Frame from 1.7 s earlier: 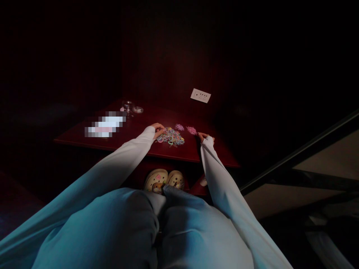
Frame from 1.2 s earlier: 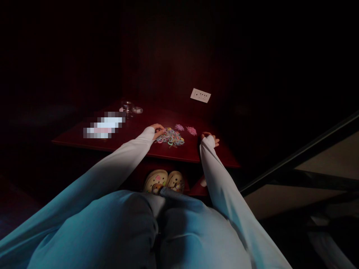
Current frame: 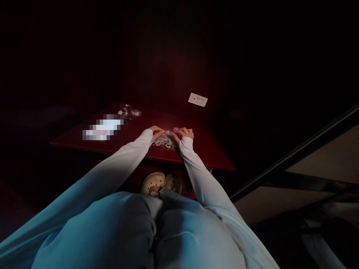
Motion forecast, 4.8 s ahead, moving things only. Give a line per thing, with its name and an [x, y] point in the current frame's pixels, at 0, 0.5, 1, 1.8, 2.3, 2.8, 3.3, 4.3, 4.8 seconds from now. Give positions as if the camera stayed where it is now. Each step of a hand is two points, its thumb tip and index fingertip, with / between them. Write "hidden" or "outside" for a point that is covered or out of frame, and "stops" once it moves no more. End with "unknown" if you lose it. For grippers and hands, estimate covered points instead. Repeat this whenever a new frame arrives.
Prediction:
right hand: [173, 132]/[173, 133] [187, 130]/[186, 132] [179, 132]/[176, 139] [165, 140]/[166, 138] [166, 140]/[168, 140] [167, 137]/[168, 137] stops

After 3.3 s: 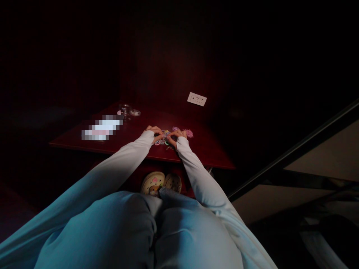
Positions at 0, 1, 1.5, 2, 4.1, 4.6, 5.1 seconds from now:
left hand: [163, 135]/[162, 137] [164, 134]/[163, 137] [163, 133]/[162, 135] [161, 132]/[162, 136] [162, 133]/[167, 131] [163, 136]/[166, 138] [166, 139]/[170, 135]
right hand: [166, 136]/[167, 137] [166, 136]/[166, 138] [168, 135]/[168, 137] [180, 129]/[178, 130] [174, 131]/[170, 135] [180, 132]/[174, 135] [175, 129]/[168, 135]

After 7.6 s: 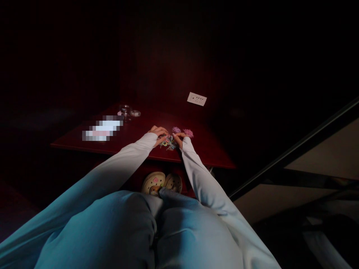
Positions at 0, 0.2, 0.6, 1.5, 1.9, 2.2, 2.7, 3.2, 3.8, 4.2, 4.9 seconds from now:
small pink rubber band: hidden hidden hidden hidden hidden hidden hidden hidden [168, 136] [169, 136] [183, 133]
right hand: [171, 133]/[172, 137] [168, 134]/[169, 138] [170, 133]/[172, 139] [172, 131]/[172, 137] [169, 131]/[170, 137] [170, 132]/[171, 138] [169, 133]/[169, 140] [169, 134]/[169, 139] [168, 134]/[169, 139] [169, 134]/[171, 138] [183, 132]/[183, 135]

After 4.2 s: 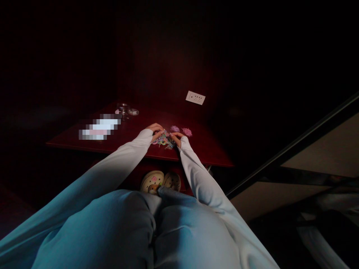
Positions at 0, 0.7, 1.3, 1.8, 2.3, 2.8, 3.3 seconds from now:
small pink rubber band: [168, 134] [182, 131] [182, 129] [181, 130] hidden hidden hidden
right hand: [168, 132]/[169, 137] [181, 130]/[181, 134] [183, 128]/[182, 129] [182, 129]/[182, 130] [181, 127]/[180, 129] [189, 129]/[186, 132] [187, 129]/[184, 133]

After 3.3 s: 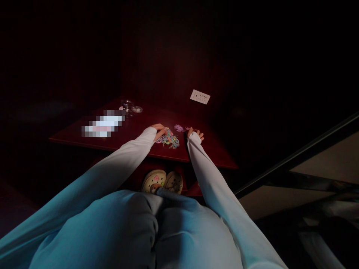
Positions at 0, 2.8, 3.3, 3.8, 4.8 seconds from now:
left hand: [167, 127]/[166, 135] [171, 140]/[171, 142] [170, 139]/[171, 141] [171, 140]/[171, 141] [169, 132]/[167, 135]
right hand: [191, 129]/[188, 132] [183, 134]/[178, 142] [174, 140]/[175, 141] [175, 140]/[176, 142] [171, 131]/[171, 135]

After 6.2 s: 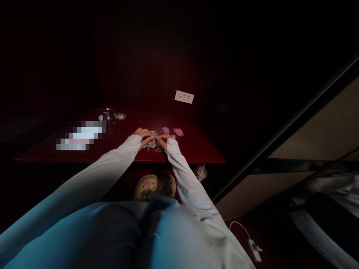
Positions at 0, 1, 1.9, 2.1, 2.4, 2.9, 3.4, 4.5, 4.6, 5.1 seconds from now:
small pink rubber band: hidden hidden hidden hidden hidden hidden [158, 135] [159, 134] [160, 134] [169, 130]
right hand: [154, 137]/[155, 140] [157, 135]/[156, 140] [157, 135]/[156, 140] [157, 135]/[157, 138] [157, 134]/[156, 137] [157, 133]/[156, 137] [157, 134]/[157, 137] [159, 133]/[158, 137] [159, 132]/[158, 137] [170, 129]/[169, 133]

